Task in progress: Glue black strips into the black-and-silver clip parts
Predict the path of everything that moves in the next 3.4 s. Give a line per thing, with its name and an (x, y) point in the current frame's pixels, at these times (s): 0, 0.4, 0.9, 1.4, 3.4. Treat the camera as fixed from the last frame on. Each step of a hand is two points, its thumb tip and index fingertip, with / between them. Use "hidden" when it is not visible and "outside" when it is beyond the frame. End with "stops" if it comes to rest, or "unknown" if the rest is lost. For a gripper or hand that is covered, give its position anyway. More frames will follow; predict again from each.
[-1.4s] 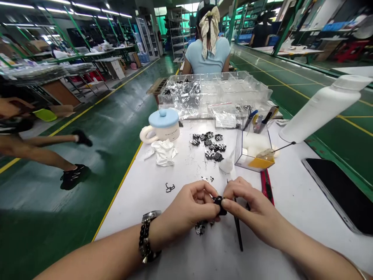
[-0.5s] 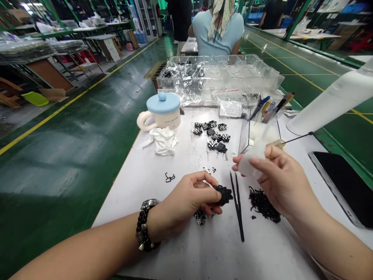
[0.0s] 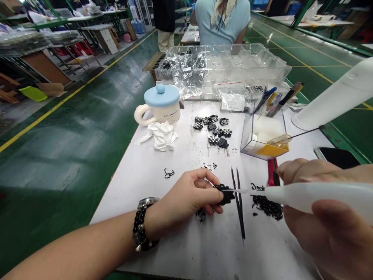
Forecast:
small translucent glue bottle: (278, 172) (327, 205) (323, 207) (320, 209) (239, 155)
left hand: (225, 196)/(219, 188) (226, 197)/(219, 188) (226, 195)/(219, 188) (223, 194)/(218, 187) (220, 202)/(216, 188)

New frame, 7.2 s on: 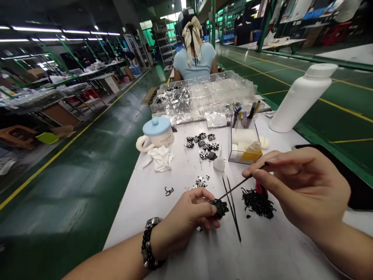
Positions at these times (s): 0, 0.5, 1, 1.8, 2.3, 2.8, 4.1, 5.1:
black-and-silver clip part: (220, 208) (221, 209) (220, 208) (221, 208) (220, 208) (218, 207) (220, 204) (231, 187)
thin black applicator stick: (241, 183) (240, 183) (241, 191) (241, 183) (238, 185) (277, 136) (263, 138) (263, 138)
left hand: (219, 211)/(213, 202) (220, 211)/(215, 202) (221, 209)/(214, 202) (220, 209)/(214, 202) (221, 209)/(214, 202) (217, 209)/(211, 200) (219, 206)/(216, 200) (189, 198)/(225, 192)
right hand: (257, 174)/(273, 166) (250, 178)/(265, 167) (251, 185)/(264, 173) (255, 176)/(275, 167) (249, 181)/(267, 172) (286, 137)/(298, 125) (225, 208)/(220, 199) (240, 193)/(226, 187)

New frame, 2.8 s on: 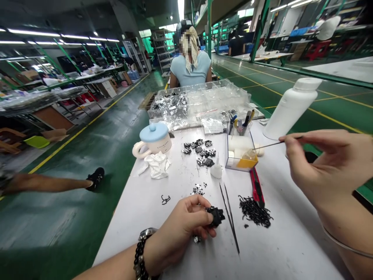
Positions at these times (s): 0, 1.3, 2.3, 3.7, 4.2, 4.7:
black-and-silver clip part: (216, 216) (218, 213) (229, 196) hidden hidden hidden
thin black applicator stick: (272, 145) (259, 146) stops
black-and-silver clip part: (200, 161) (200, 161) (200, 161) (200, 161) (201, 161) (204, 186)
left hand: (215, 218)/(209, 209) (217, 215)/(214, 208) (187, 208)/(223, 201) (213, 216)/(192, 220) (207, 162)/(206, 159) (206, 191)/(201, 176)
right hand: (279, 145)/(290, 134) (223, 217)/(218, 207) (238, 202)/(223, 195) unknown

